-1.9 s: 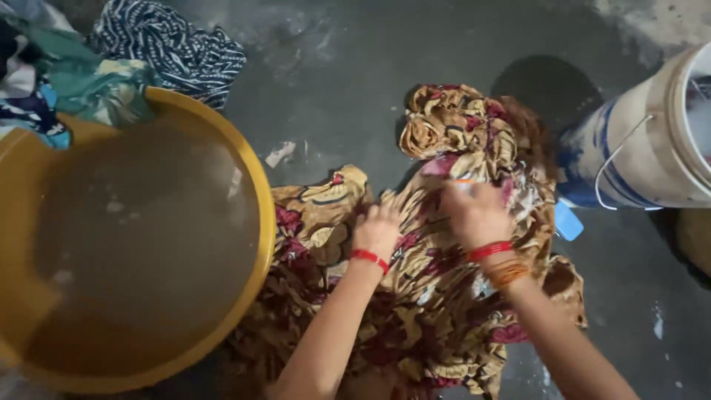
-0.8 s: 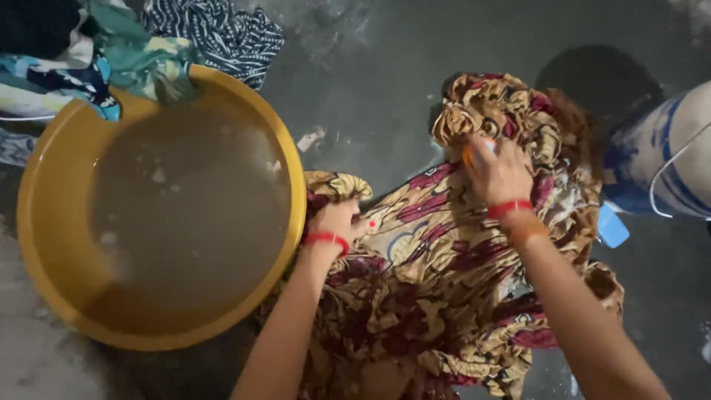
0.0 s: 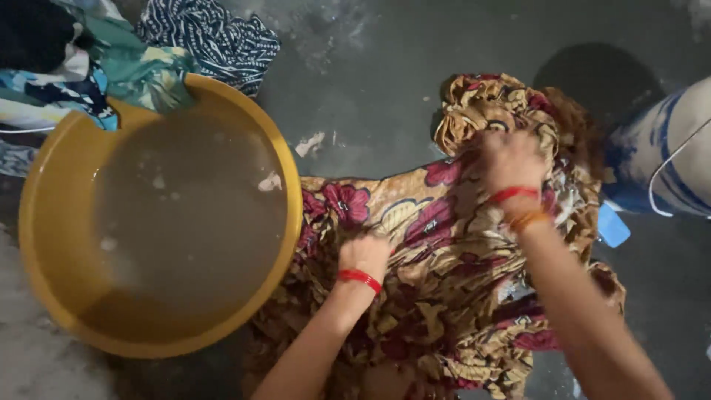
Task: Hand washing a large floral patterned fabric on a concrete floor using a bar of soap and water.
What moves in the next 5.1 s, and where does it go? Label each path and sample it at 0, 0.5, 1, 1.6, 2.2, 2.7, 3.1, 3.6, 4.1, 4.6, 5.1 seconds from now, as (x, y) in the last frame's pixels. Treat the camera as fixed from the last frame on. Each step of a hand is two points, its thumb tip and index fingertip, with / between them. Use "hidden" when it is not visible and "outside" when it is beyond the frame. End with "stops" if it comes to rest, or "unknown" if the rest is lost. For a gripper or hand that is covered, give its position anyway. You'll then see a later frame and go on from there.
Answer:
orange and white scrub brush: (497, 144) (511, 157) (503, 168) (517, 173) (545, 173) (523, 178) (408, 185) (398, 234) (381, 257) (516, 189) (438, 182)
left hand: (388, 251)/(382, 246) (375, 225)/(360, 190) (238, 190)/(253, 196) (386, 250)/(358, 208) (379, 265)/(351, 214) (369, 269)/(340, 213) (366, 275)/(339, 220) (362, 272)/(338, 219) (360, 271)/(338, 219) (345, 167)/(338, 165) (381, 249)/(349, 198)
right hand: (485, 152)/(484, 143) (498, 166)/(496, 151) (487, 175)/(493, 152) (493, 183)/(493, 172) (524, 188)/(515, 166) (505, 195)/(496, 164) (412, 214)/(401, 197) (398, 250)/(396, 237) (413, 257)/(399, 243) (505, 206)/(511, 181) (439, 193)/(441, 180)

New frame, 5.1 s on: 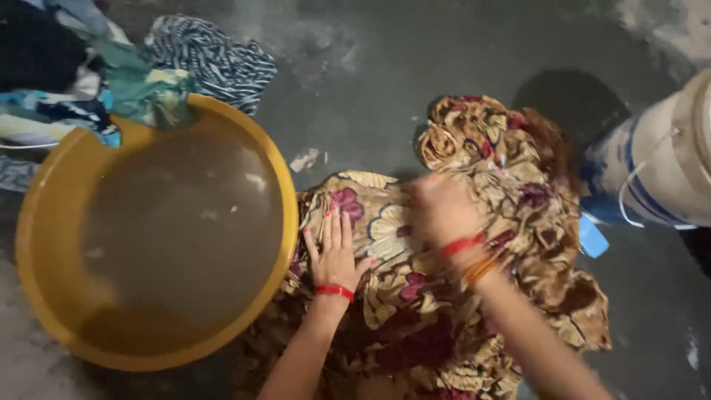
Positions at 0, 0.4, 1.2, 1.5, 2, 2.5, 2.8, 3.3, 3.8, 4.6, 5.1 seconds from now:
orange and white scrub brush: (428, 191) (506, 175) (449, 179) (454, 180) (394, 211) (376, 224) (508, 176) (498, 176) (465, 178) (477, 161) (481, 160)
left hand: (374, 256)/(343, 206) (359, 271)/(337, 214) (351, 273)/(346, 223) (346, 271)/(343, 227) (355, 268)/(347, 226) (350, 270)/(343, 227) (351, 274)/(345, 228) (347, 275)/(346, 228) (348, 263)/(352, 246) (379, 263)/(373, 261) (332, 240)/(331, 234)
right hand: (429, 202)/(430, 189) (491, 184)/(482, 171) (451, 190)/(446, 183) (453, 199)/(438, 182) (402, 229)/(386, 215) (397, 241)/(376, 226) (487, 191)/(488, 172) (480, 190)/(476, 175) (452, 194)/(443, 180) (465, 176)/(460, 166) (460, 178)/(457, 161)

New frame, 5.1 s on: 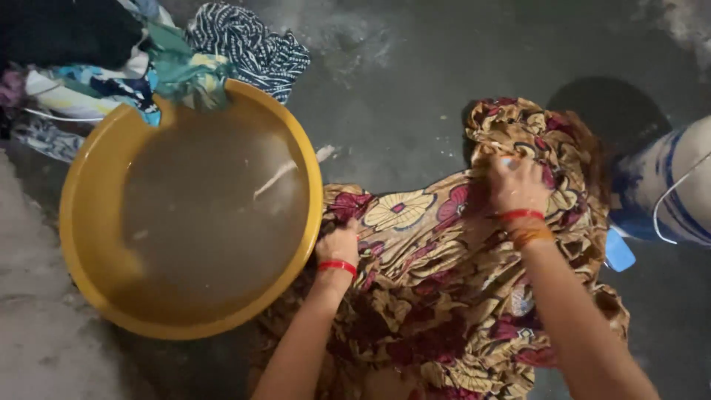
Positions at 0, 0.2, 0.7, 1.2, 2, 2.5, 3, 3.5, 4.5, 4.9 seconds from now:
brown and maroon floral fabric: (461, 264) (455, 266) (455, 260) (457, 262) (448, 246) (452, 249) (451, 244) (455, 247) (447, 249) (450, 252)
orange and white scrub brush: (507, 166) (454, 177) (522, 168) (533, 184) (528, 176) (456, 198) (390, 240) (382, 258) (400, 164) (518, 170)
left hand: (349, 233)/(349, 228) (366, 228)/(366, 205) (356, 226)/(355, 214) (352, 225)/(356, 216) (409, 256)/(416, 227) (355, 257)/(351, 249) (374, 273)/(370, 263) (387, 307)/(382, 302) (418, 322)/(407, 323) (359, 273)/(356, 261)
right hand: (484, 182)/(482, 165) (452, 195)/(445, 183) (504, 179)/(502, 166) (510, 195)/(507, 181) (513, 183)/(511, 175) (455, 220)/(442, 201) (405, 252)/(387, 239) (392, 254)/(401, 241) (407, 188)/(391, 174) (498, 182)/(498, 171)

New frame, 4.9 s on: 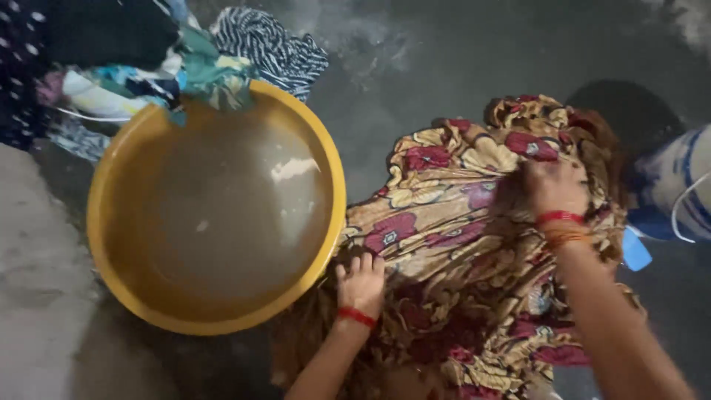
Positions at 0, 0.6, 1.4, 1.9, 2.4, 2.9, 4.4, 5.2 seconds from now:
brown and maroon floral fabric: (472, 253) (472, 253) (476, 258) (476, 262) (480, 262) (482, 262) (476, 269) (481, 266)
orange and white scrub brush: (541, 172) (512, 163) (407, 225) (469, 178) (504, 167) (491, 157) (468, 192) (407, 231)
left hand: (381, 274)/(378, 262) (382, 269)/(370, 252) (369, 258)/(369, 247) (358, 257)/(362, 247) (353, 255)/(352, 240) (354, 249)/(346, 246) (361, 264)/(360, 257) (347, 262)/(332, 248)
right hand: (520, 184)/(521, 174) (502, 185)/(494, 172) (424, 229)/(426, 222) (460, 193)/(459, 182) (474, 182)/(477, 168) (473, 166)/(470, 154) (461, 207)/(457, 199) (405, 245)/(401, 234)

